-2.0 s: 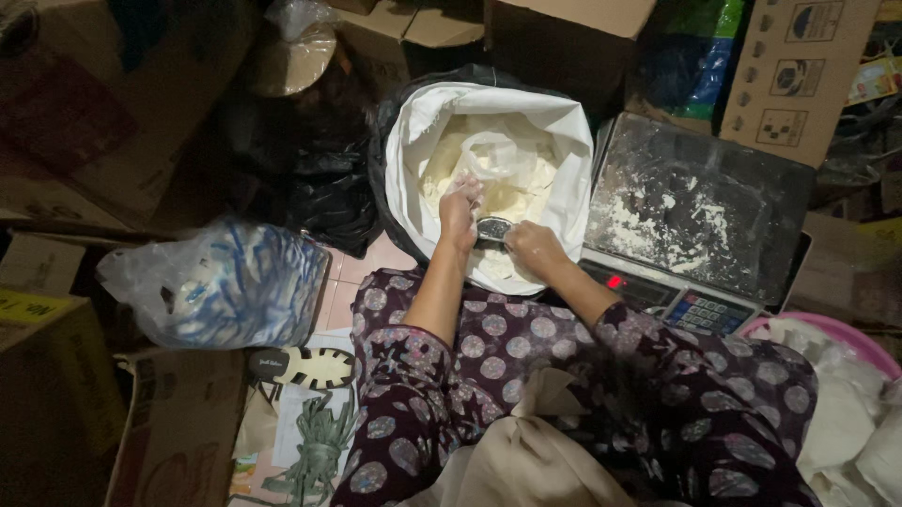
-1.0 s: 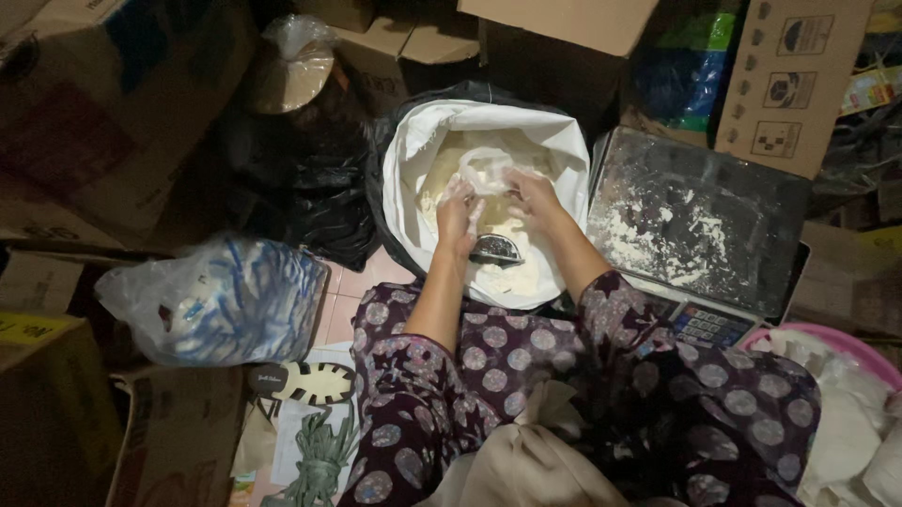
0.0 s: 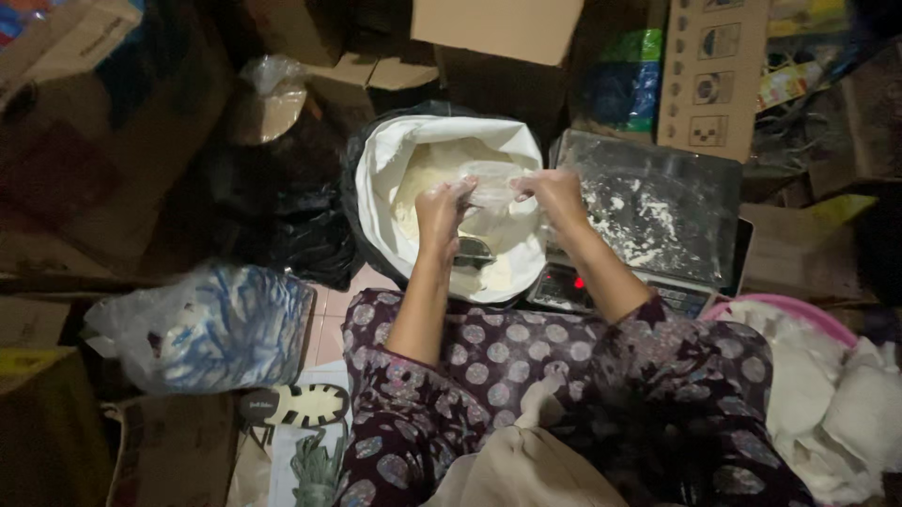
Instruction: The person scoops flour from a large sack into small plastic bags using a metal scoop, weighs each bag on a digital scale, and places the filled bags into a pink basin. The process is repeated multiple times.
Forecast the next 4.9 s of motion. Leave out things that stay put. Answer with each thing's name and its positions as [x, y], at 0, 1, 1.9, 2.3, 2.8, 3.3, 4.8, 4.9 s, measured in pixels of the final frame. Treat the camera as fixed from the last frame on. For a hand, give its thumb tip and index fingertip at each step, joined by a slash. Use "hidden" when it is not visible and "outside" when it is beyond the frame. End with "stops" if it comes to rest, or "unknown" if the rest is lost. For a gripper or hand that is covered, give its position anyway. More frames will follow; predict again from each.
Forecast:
small clear plastic bag of flour: [492, 192] [643, 188] [645, 201] [643, 189] [643, 179] [646, 190] [649, 182] [647, 182]
left hand: [470, 181]/[466, 187] [639, 149]/[637, 151] [657, 162]/[644, 162] [643, 187]/[623, 192] [639, 159]/[642, 158] [646, 163]/[643, 159] [649, 191]/[637, 153] [646, 204]/[637, 173]
right hand: [518, 185]/[520, 190] [693, 165]/[693, 163] [670, 180]/[678, 163] [686, 168]/[690, 156] [688, 158]/[692, 139] [682, 163]/[691, 145] [696, 158]/[702, 141] [692, 162]/[696, 143]

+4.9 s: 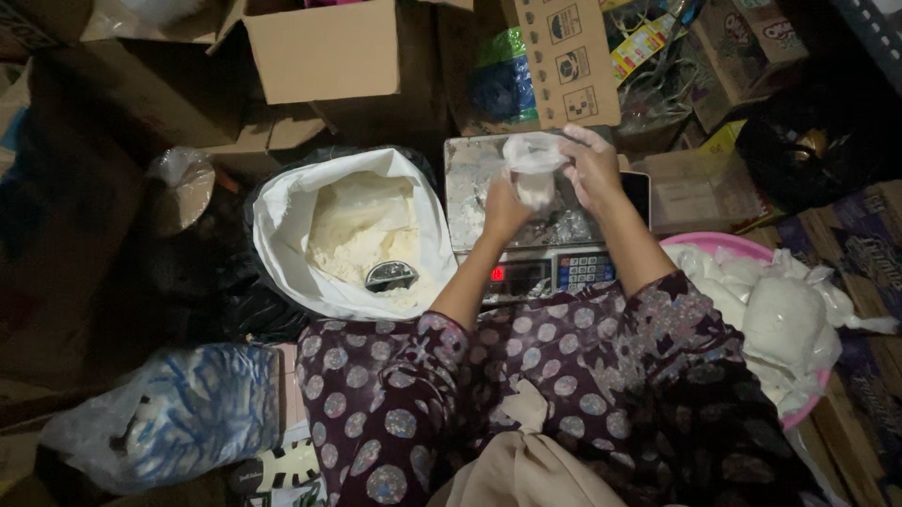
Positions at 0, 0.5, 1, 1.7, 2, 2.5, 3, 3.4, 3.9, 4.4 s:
small clear plastic bag of flour: [534, 175] [537, 175] [536, 175] [536, 176] [531, 176] [529, 182] [493, 208] [460, 224] [437, 243] [434, 249]
left hand: [539, 195]/[523, 169] [538, 202]/[520, 192] [537, 203]/[513, 174] [537, 201]/[511, 182] [533, 198]/[511, 175] [527, 210]/[510, 183] [502, 232]/[494, 216] [474, 252]/[460, 219] [441, 255]/[436, 247] [421, 245]/[420, 245]
right hand: [564, 145]/[566, 127] [563, 182]/[558, 168] [553, 190]/[547, 170] [552, 189]/[551, 166] [541, 179]/[539, 168] [548, 177]/[539, 172] [510, 192]/[500, 188] [473, 201]/[470, 208] [434, 215]/[432, 216] [421, 215]/[425, 219]

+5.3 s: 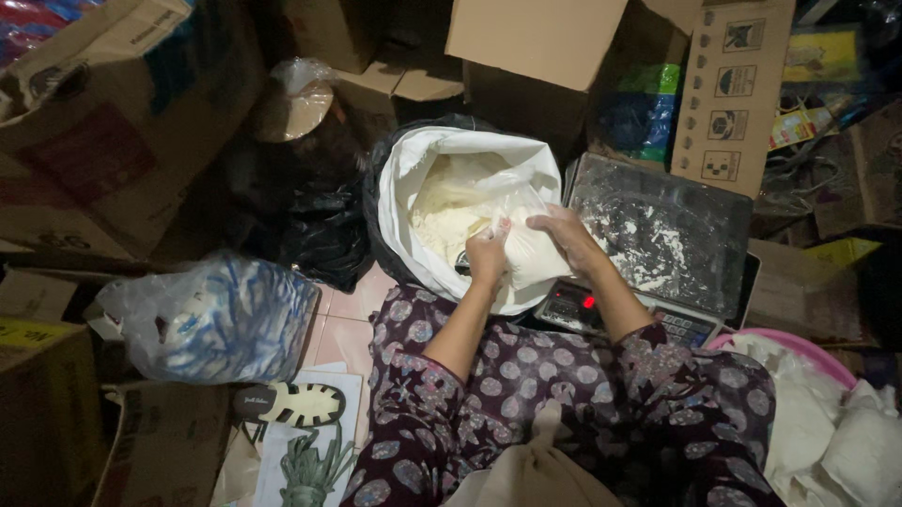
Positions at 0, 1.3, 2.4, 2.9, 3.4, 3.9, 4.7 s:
left hand: [509, 220]/[509, 242] [499, 227]/[507, 235] [507, 237]/[511, 234] [515, 233]/[521, 238] [510, 233]/[514, 234] stops
right hand: [530, 221]/[525, 215] [515, 225]/[519, 223] [515, 225]/[514, 227] [513, 221]/[526, 211] [510, 211]/[517, 221] [507, 224]/[518, 224] [506, 220]/[508, 224]

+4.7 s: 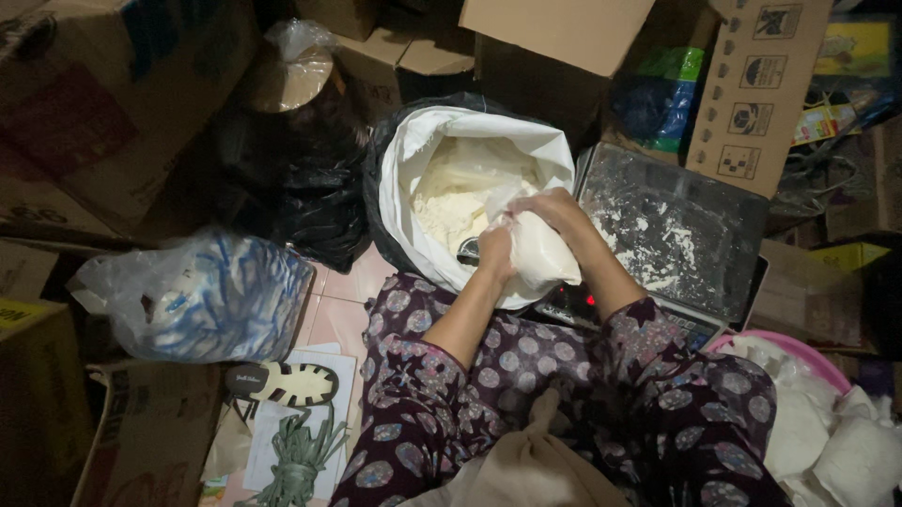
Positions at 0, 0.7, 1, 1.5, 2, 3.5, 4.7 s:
small clear plastic bag of flour: [536, 242] [534, 243] [532, 241] [528, 239] [525, 238] [527, 216] [558, 217]
left hand: [512, 219]/[518, 212] [512, 211]/[526, 218] [512, 212]/[521, 217] [503, 209]/[520, 221] [508, 209]/[518, 212] [515, 199]/[507, 211] [546, 178]/[533, 184]
right hand: [516, 206]/[517, 209] [517, 202]/[535, 214] [518, 201]/[527, 204] [511, 206]/[522, 213] [510, 201]/[521, 202] [536, 189]/[533, 192] [593, 185]/[593, 170]

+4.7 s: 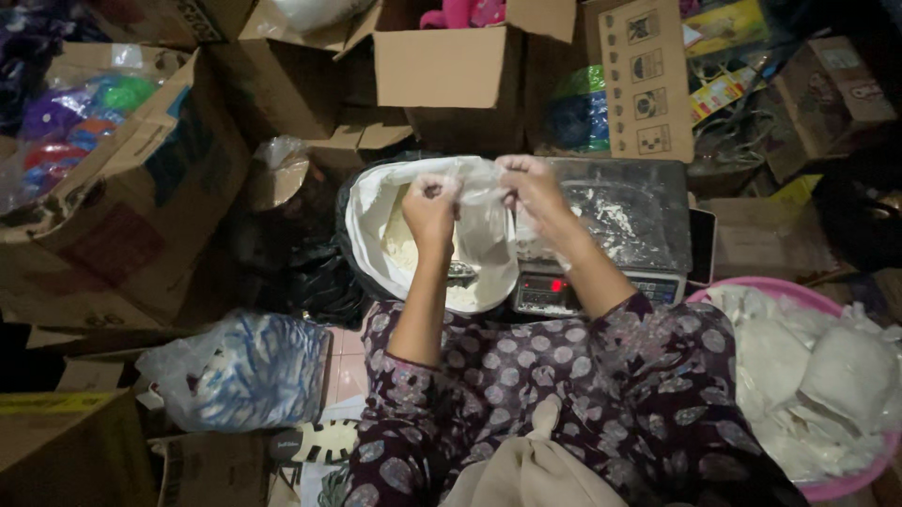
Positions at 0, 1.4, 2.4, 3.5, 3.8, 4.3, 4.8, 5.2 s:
small clear plastic bag of flour: [481, 208] [596, 169] [598, 171] [601, 172] [600, 171] [594, 179] [595, 182] [602, 193]
left hand: [458, 180]/[449, 188] [588, 126]/[581, 128] [587, 124]/[585, 126] [588, 118]/[597, 107] [608, 167]/[605, 138] [584, 148]/[576, 146] [610, 161]/[598, 148] [586, 179]/[593, 209]
right hand: [500, 177]/[497, 166] [628, 118]/[636, 106] [626, 139]/[631, 127] [630, 155]/[635, 141] [633, 149]/[639, 140] [620, 156]/[658, 121] [596, 164]/[598, 167] [628, 142]/[611, 155]

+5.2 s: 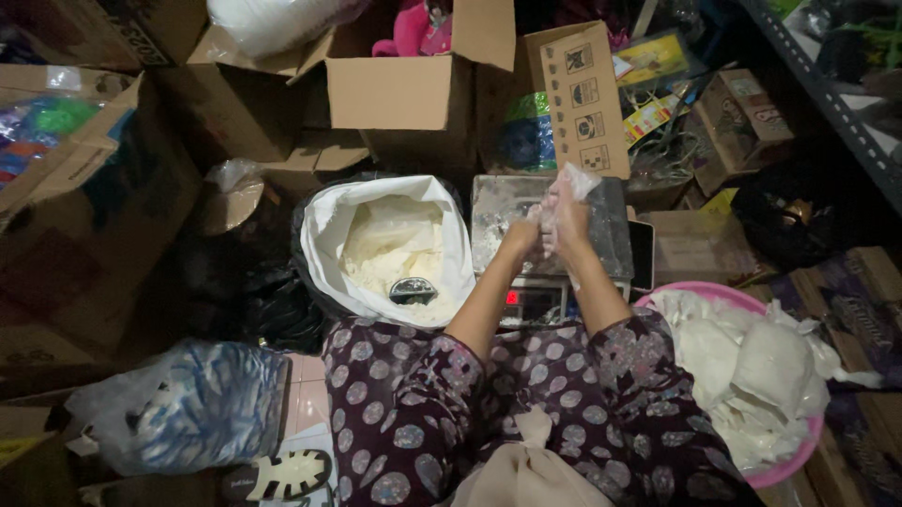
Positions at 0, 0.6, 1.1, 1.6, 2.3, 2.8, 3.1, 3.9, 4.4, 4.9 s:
small clear plastic bag of flour: [550, 223] [546, 232] [537, 233] [530, 238] [533, 252] [537, 254] [536, 261] [540, 269] stops
left hand: [536, 209]/[544, 236] [542, 223]/[555, 221] [536, 221]/[552, 220] [542, 248]/[545, 241] [524, 257]/[517, 257] [538, 251]/[533, 233] [538, 251]/[538, 234] [535, 251]/[536, 235] [534, 241]/[532, 225] [541, 243]/[525, 220]
right hand: [568, 175]/[554, 188] [570, 183]/[565, 209] [584, 211]/[577, 236] [576, 222]/[559, 235] [544, 257]/[540, 249] [562, 238]/[558, 232] [557, 238]/[552, 233] [553, 235]/[552, 225] [543, 238]/[556, 206] [549, 238]/[571, 212]

